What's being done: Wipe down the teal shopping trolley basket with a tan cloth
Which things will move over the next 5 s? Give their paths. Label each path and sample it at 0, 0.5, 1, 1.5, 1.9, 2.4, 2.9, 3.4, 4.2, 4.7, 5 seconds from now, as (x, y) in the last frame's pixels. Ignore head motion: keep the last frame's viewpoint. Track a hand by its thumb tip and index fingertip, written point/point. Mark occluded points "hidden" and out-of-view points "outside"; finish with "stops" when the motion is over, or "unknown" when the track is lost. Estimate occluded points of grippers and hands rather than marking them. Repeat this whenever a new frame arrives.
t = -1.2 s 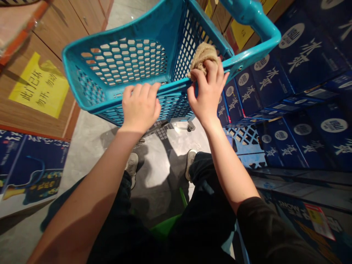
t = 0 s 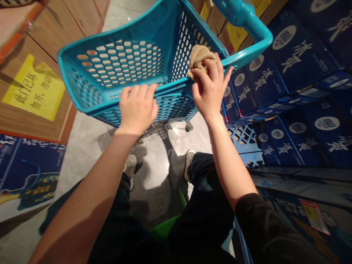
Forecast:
tan cloth: (201, 61) (204, 59) (189, 65) (196, 64) (178, 69) (175, 71) (182, 66) (183, 67) (208, 55) (208, 54) (182, 68)
right hand: (194, 84)/(187, 74) (196, 84)/(189, 72) (185, 90)/(177, 77) (189, 87)/(182, 76) (177, 96)/(169, 83) (174, 96)/(167, 84) (180, 96)/(174, 81) (181, 94)/(175, 80) (196, 87)/(189, 72) (196, 88)/(190, 71) (181, 95)/(173, 79)

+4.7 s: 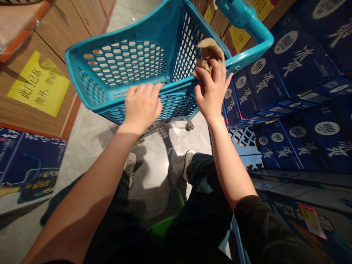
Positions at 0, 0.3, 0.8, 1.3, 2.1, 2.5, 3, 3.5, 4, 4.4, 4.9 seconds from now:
teal shopping trolley: (162, 63) (161, 64) (164, 64) (164, 67) (163, 67) (165, 64) (168, 68) (176, 75) stops
tan cloth: (210, 56) (184, 68) (188, 67) (181, 70) (183, 66) (166, 83) (160, 94) (151, 104) (153, 98) (150, 96) (149, 107)
left hand: (158, 102)/(162, 86) (158, 102)/(161, 85) (158, 101)/(162, 85) (159, 101)/(161, 85) (162, 95)/(160, 71) (163, 96)/(164, 81) (152, 89)/(153, 82) (147, 85)/(146, 92) (145, 85)/(144, 84) (138, 88)/(144, 74) (151, 94)/(149, 92)
right hand: (197, 88)/(191, 72) (182, 96)/(175, 79) (184, 95)/(178, 78) (178, 99)/(172, 81) (183, 98)/(178, 70) (185, 92)/(180, 70) (189, 82)/(193, 82) (180, 94)/(188, 98) (189, 92)/(188, 93) (191, 93)/(189, 94) (193, 94)/(191, 95)

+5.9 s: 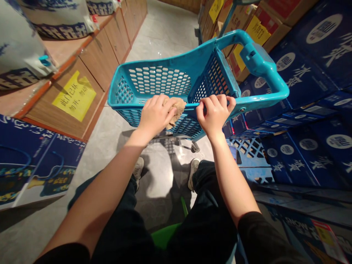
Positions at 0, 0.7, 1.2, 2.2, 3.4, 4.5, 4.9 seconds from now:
tan cloth: (174, 111) (155, 107) (150, 108) (147, 108) (164, 114) (172, 115) (163, 115)
left hand: (174, 108)/(174, 104) (150, 98)/(152, 97) (144, 98)/(148, 100) (140, 97)/(142, 102) (162, 107)/(161, 106) (167, 110)/(167, 108) (158, 107)/(158, 109)
right hand: (202, 102)/(200, 106) (201, 102)/(199, 105) (202, 102)/(200, 106) (203, 102)/(201, 106) (207, 102)/(204, 106) stops

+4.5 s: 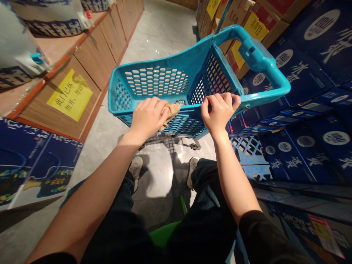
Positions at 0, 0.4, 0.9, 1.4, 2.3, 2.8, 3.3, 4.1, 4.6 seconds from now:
tan cloth: (170, 113) (161, 114) (163, 113) (165, 112) (155, 113) (152, 112) (153, 113) (172, 112) (173, 111)
left hand: (165, 108)/(165, 107) (155, 106)/(156, 108) (157, 106)/(157, 108) (159, 108)/(159, 109) (148, 102)/(148, 107) (145, 104)/(146, 108) (144, 104)/(146, 106) (167, 111)/(167, 108) (165, 111)/(167, 108)

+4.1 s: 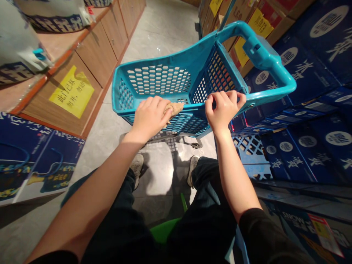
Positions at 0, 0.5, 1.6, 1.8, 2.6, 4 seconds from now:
tan cloth: (173, 110) (175, 109) (160, 108) (142, 104) (168, 109) (155, 115)
left hand: (169, 109)/(169, 105) (167, 109)/(169, 106) (154, 100)/(155, 101) (132, 93)/(136, 97) (165, 106)/(164, 107) (156, 107)/(153, 109)

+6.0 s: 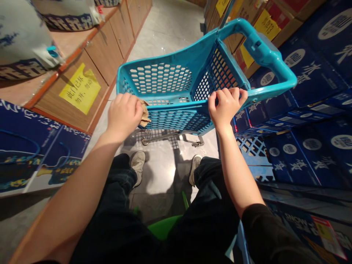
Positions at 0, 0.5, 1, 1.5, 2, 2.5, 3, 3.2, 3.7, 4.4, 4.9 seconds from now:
tan cloth: (143, 113) (180, 103) (193, 101) (171, 109) (169, 109) (167, 107) (172, 109) (170, 109) (179, 106) (216, 94) (218, 96)
left hand: (139, 103)/(142, 104) (179, 104)/(178, 105) (192, 101)/(189, 103) (170, 102)/(168, 105) (171, 102)/(170, 89) (171, 108)/(170, 78) (165, 102)/(167, 97) (168, 102)/(168, 102) (163, 102)/(167, 100) (173, 109)/(167, 114) (171, 110)/(166, 114)
right hand: (215, 93)/(211, 101) (216, 93)/(212, 100) (215, 93)/(211, 100) (213, 93)/(211, 100) (180, 110)/(175, 93) (167, 114)/(168, 99) (177, 111)/(174, 108) (176, 113)/(171, 100) (183, 111)/(182, 105) (216, 105)/(212, 96) (219, 103)/(216, 97)

